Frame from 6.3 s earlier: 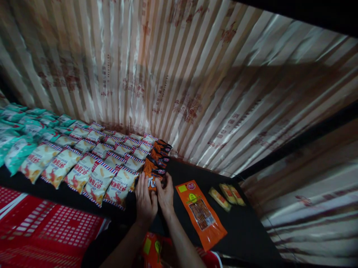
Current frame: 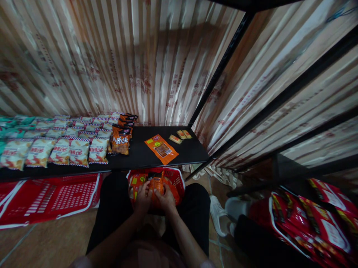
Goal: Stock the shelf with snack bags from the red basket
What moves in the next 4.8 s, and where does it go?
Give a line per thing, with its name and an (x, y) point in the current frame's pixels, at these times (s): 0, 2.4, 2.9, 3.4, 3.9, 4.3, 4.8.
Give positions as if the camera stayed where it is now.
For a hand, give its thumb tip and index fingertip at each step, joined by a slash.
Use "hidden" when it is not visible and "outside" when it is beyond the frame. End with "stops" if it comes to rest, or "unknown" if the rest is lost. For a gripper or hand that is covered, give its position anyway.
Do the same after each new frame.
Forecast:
orange and black snack bag: (156, 189) (148, 184) (147, 183) (142, 181) (137, 170) (134, 159) (123, 149)
left hand: (150, 190)/(150, 183) (147, 181)/(148, 179) unknown

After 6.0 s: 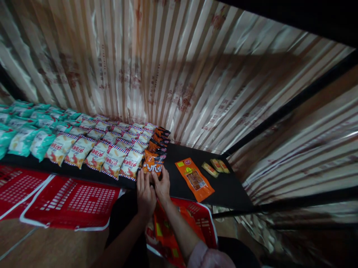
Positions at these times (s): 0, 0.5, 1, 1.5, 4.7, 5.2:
left hand: (151, 186)/(148, 173) (154, 183)/(147, 172) (154, 181)/(149, 171) (152, 181)/(146, 171) (158, 174)/(152, 164) (157, 174)/(152, 164)

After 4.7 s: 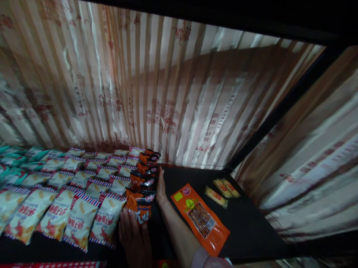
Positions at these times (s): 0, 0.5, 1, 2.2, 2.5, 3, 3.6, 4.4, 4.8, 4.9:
orange and black snack bag: (139, 207) (140, 207) (140, 207) (132, 216) stops
left hand: (145, 226)/(132, 215) (144, 226)/(133, 214) (143, 225)/(132, 215) (116, 261)/(101, 246) (117, 257)/(102, 245) (116, 251)/(101, 240) outside/(124, 253) unknown

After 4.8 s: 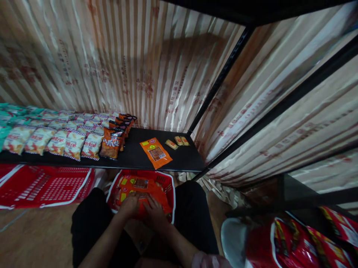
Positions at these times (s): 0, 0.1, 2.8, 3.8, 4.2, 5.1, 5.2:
stack of flat orange snack packets: (143, 204) (143, 204) (154, 200) (153, 201) stops
left hand: (138, 201)/(141, 196) (138, 203)/(141, 197) (145, 195)/(147, 192) (143, 199)/(147, 198) (145, 198)/(149, 197) (141, 200)/(148, 192) (141, 201)/(149, 192)

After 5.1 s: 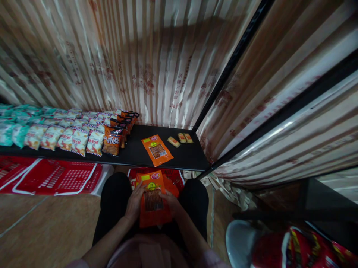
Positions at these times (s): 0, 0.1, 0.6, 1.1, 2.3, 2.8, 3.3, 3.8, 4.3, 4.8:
stack of flat orange snack packets: (153, 199) (154, 200) (153, 199) (150, 197) (142, 195) (138, 198) (137, 200) (136, 206) (138, 205) (141, 203)
right hand: (159, 193)/(155, 189) (159, 193)/(156, 189) (156, 189)/(155, 187) (151, 186)/(150, 185) (141, 186)/(140, 190) (139, 186)/(136, 192) (138, 189)/(134, 189) (138, 194)/(134, 190) (142, 196)/(138, 192) (148, 197)/(149, 203)

